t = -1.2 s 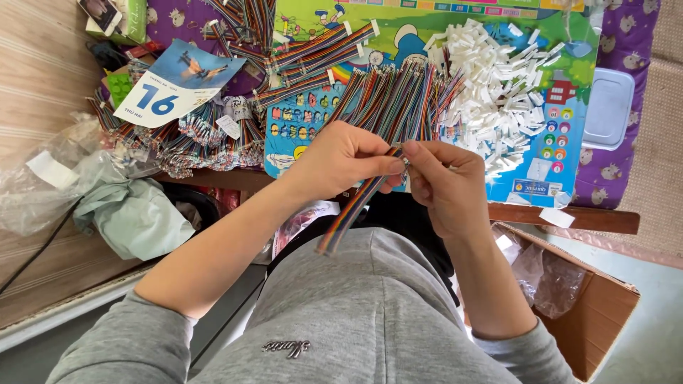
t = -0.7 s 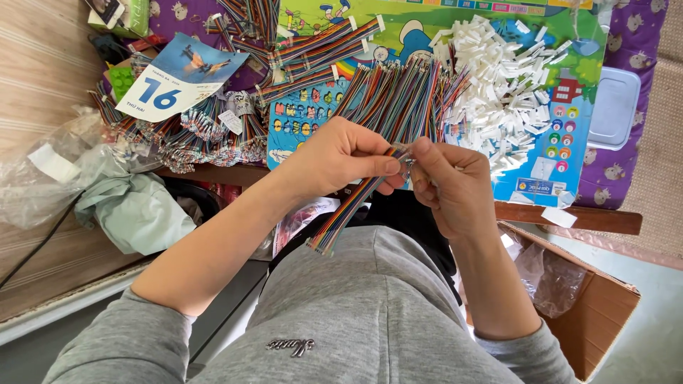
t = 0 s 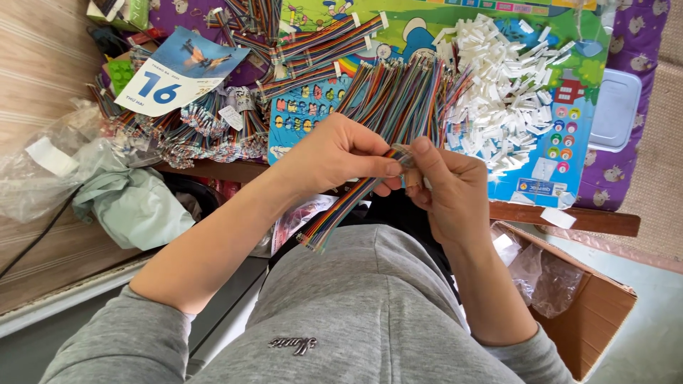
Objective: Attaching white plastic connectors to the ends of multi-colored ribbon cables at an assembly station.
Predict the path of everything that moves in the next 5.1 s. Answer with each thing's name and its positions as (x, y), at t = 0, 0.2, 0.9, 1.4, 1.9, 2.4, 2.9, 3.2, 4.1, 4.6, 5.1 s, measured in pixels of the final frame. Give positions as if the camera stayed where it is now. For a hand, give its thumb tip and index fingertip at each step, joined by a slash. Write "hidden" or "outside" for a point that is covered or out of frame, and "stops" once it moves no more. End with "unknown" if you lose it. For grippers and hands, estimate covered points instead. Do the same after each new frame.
multi-colored ribbon cable: (350, 199) (346, 202) (344, 196) (347, 196) (341, 207) (342, 210) (330, 200) (331, 198) (324, 196) stops
white plastic connector: hidden hidden hidden hidden (402, 166) (402, 189) (398, 198) (400, 198) (392, 196) stops
handful of white plastic connectors: hidden hidden (413, 200) (416, 203) (427, 203) (431, 214) (440, 223) (442, 226) (436, 225) (424, 197) (426, 201)
left hand: (398, 171)/(400, 170) (400, 176)/(400, 177) (395, 165)/(395, 174) (397, 168)/(398, 174) (393, 196)/(394, 198) (394, 204)/(393, 207) (381, 211)/(382, 215) (383, 212)/(381, 216) (379, 207)/(380, 213) (379, 196)/(382, 205) (373, 198)/(375, 216)
right hand: (419, 140)/(404, 170) (414, 139)/(401, 162) (406, 137)/(388, 150) (422, 138)/(389, 153) (404, 175)/(396, 152) (401, 188)/(397, 176) (406, 202)/(397, 190) (408, 205)/(400, 188) (400, 200)/(393, 187) (388, 194)/(390, 185) (385, 197)/(389, 188)

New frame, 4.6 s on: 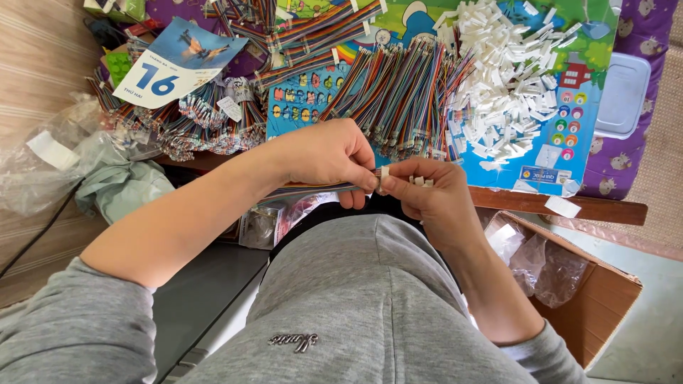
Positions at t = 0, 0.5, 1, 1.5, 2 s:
handful of white plastic connectors: (422, 185) (423, 188) (432, 202) (436, 204) (431, 186)
left hand: (376, 184)/(379, 193) (369, 186)/(371, 204) (371, 158)/(381, 172) (376, 166)/(386, 181) (380, 168)/(376, 187)
right hand: (385, 182)/(388, 173) (382, 186)/(386, 176) (394, 180)/(392, 174) (399, 183)/(397, 175) (392, 184)/(395, 175)

